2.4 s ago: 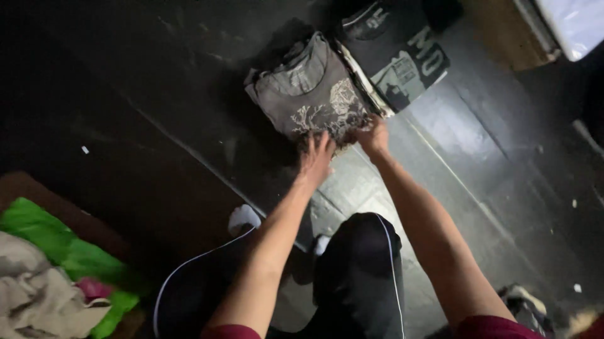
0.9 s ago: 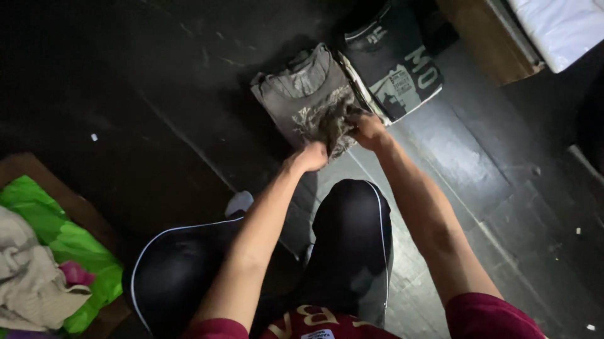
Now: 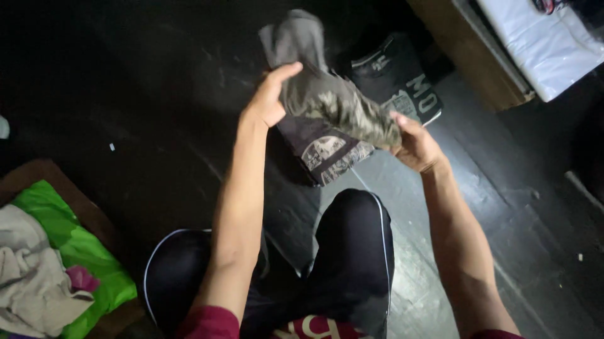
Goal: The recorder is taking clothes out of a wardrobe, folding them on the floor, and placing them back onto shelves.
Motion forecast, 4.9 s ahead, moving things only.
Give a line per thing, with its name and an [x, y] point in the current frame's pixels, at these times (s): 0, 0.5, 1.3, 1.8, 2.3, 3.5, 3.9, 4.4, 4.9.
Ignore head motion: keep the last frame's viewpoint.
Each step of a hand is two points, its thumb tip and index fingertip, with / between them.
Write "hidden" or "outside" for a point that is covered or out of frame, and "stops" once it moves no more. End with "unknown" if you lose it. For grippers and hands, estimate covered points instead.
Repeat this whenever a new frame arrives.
gray T-shirt with cream print: [326, 89] [325, 99] [339, 130] [332, 151] [322, 129] [331, 113] [329, 109] [327, 61] [325, 115]
left hand: [294, 62]/[305, 61] [315, 84]/[324, 77] [299, 134]/[295, 125] [305, 151]/[310, 140] [290, 130]/[268, 122] [314, 142]/[318, 148] [307, 132]/[315, 130] [296, 93]/[298, 89] [316, 163]/[317, 164]
right hand: [396, 122]/[379, 112] [366, 95]/[338, 96] [374, 133]/[371, 121] [362, 136]/[367, 124] [359, 146]/[366, 132] [371, 125]/[361, 124] [367, 103]/[355, 104] [374, 43]/[353, 37] [378, 140]/[374, 138]

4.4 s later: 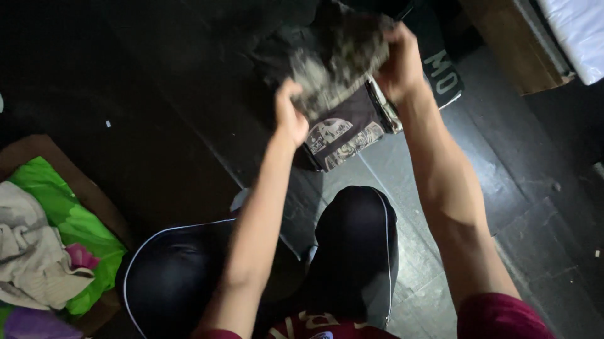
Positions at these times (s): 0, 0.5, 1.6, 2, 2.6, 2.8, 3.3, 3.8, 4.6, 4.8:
gray T-shirt with cream print: [330, 55] [329, 109] [324, 108] [324, 108] hidden hidden hidden hidden hidden hidden
black T-shirt with MO lettering: [436, 66] [436, 66] [417, 53] [455, 9] [338, 111] [329, 109] stops
white Puma T-shirt: hidden hidden [460, 73] [460, 73] [460, 73] [460, 73] [475, 61] [548, 58] [374, 140] [373, 135]
left hand: [297, 86]/[300, 81] [319, 158]/[320, 158] [331, 166]/[348, 135] [363, 86]/[370, 90] [303, 116]/[303, 113] [299, 128]/[292, 122] [327, 125]/[323, 94] [361, 109]/[371, 109] [299, 137]/[294, 126] [300, 130]/[296, 121]
right hand: [387, 31]/[363, 23] [387, 135]/[383, 133] [438, 82]/[426, 76] [452, 22]/[453, 8] [374, 164]/[369, 148] [413, 132]/[417, 127] [427, 95]/[427, 96] [449, 58]/[453, 44] [372, 171]/[365, 159] [370, 158]/[366, 151]

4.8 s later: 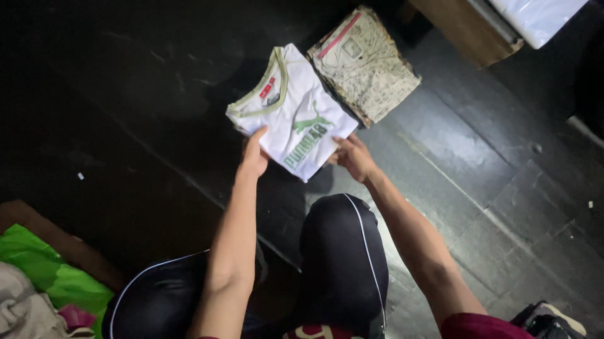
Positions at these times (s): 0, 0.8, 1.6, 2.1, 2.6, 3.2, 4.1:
white Puma T-shirt: [293, 113] [363, 31] [356, 45] [355, 41] [354, 45] [364, 43] [353, 48]
stack of beige patterned shirts: [364, 66] [364, 66] [355, 90] [356, 86] [359, 94] [390, 67] [379, 72]
bundle of charcoal T-shirts: hidden hidden hidden [356, 106] [356, 106] [356, 106] [386, 87]
left hand: [267, 129]/[262, 121] [319, 41]/[321, 32] [312, 124]/[321, 110] [310, 121]/[320, 108] [316, 117]/[323, 104] [367, 80]/[363, 67] [360, 82]/[357, 62]
right hand: [337, 142]/[333, 136] [400, 45]/[414, 18] [375, 82]/[375, 85] [375, 73]/[373, 75] [383, 77]/[376, 80] [371, 108]/[377, 94] [357, 94]/[369, 87]

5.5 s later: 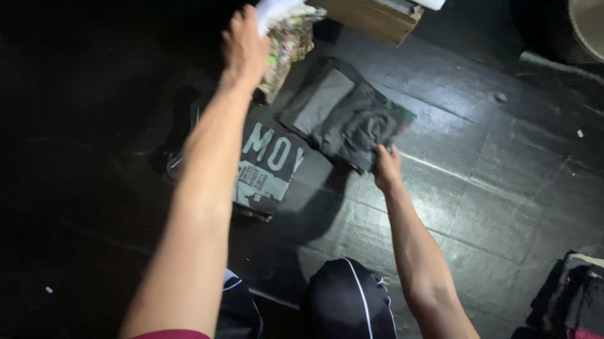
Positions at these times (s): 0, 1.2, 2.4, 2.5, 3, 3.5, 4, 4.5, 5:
white Puma T-shirt: [281, 11] [317, 101] stops
stack of beige patterned shirts: [286, 52] [274, 72] stops
bundle of charcoal T-shirts: [347, 115] [404, 168] [403, 168] [402, 168] [404, 169] [403, 171] [404, 169] [403, 171] [397, 170]
left hand: [262, 34]/[248, 3] [384, 189]/[395, 187] [376, 178]/[365, 177] [390, 190]/[374, 181] [351, 174]/[351, 175] [382, 209]/[380, 188] [348, 164]/[341, 162] [388, 198]/[390, 187] [390, 225]/[395, 223]
right hand: [375, 145]/[378, 140] [432, 203]/[433, 192] [425, 135]/[420, 125] [428, 158]/[432, 150] [373, 211]/[390, 186] [416, 216]/[425, 205] [426, 208]/[434, 200] [401, 156]/[409, 133] [447, 178]/[452, 177]

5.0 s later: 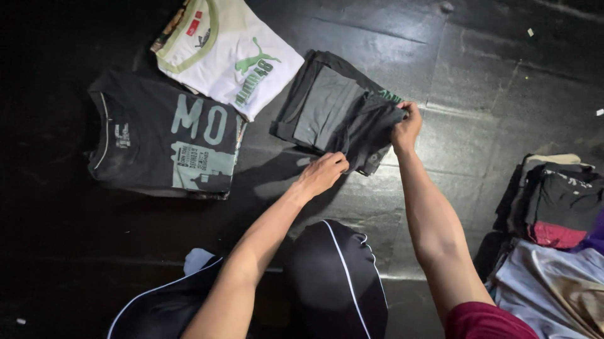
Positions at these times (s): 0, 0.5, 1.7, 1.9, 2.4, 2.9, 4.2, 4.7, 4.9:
bundle of charcoal T-shirts: [340, 113] [338, 112] [362, 110] [370, 104] [151, 94] [158, 139] [150, 138] [152, 140] [175, 124]
left hand: [341, 172]/[345, 169] [281, 130]/[277, 133] [329, 117]/[325, 110] [322, 111]/[316, 100] [48, 125]/[60, 104] [155, 171]/[116, 183] [116, 164]/[60, 158] [137, 161]/[57, 180] [146, 164]/[71, 164]
right hand: [392, 110]/[397, 107] [369, 83]/[375, 66] [396, 133]/[395, 115] [409, 134]/[407, 110] [226, 122]/[213, 79] [216, 133]/[227, 125] [213, 136]/[224, 128] [204, 134]/[222, 121] [240, 123]/[255, 128]

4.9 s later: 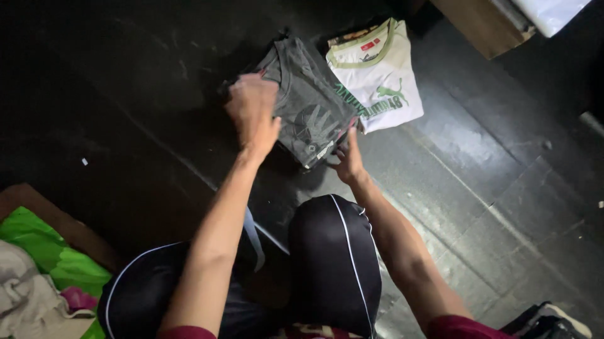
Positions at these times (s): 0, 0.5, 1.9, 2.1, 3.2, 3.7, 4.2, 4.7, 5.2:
bundle of charcoal T-shirts: [302, 102] [285, 95] hidden hidden hidden hidden hidden hidden hidden
stack of dark folded shirts: hidden [303, 146] [268, 140] [229, 156] stops
gray-brown Everlast T-shirt: hidden hidden [272, 86] [258, 96] [258, 96] [261, 97] [246, 23] [219, 79] hidden
left hand: [279, 116]/[242, 84] [296, 104]/[289, 82] [233, 130]/[251, 133] [251, 98]/[243, 76] [254, 137]/[226, 110] [245, 136]/[243, 134] [232, 110]/[249, 107] [84, 27]/[129, 13] unknown
right hand: [351, 131]/[349, 141] [364, 116]/[332, 108] [254, 120]/[256, 88] [275, 138]/[277, 105] [280, 167]/[261, 132] [265, 160]/[255, 127] [285, 31]/[264, 20] [355, 39]/[309, 39] unknown

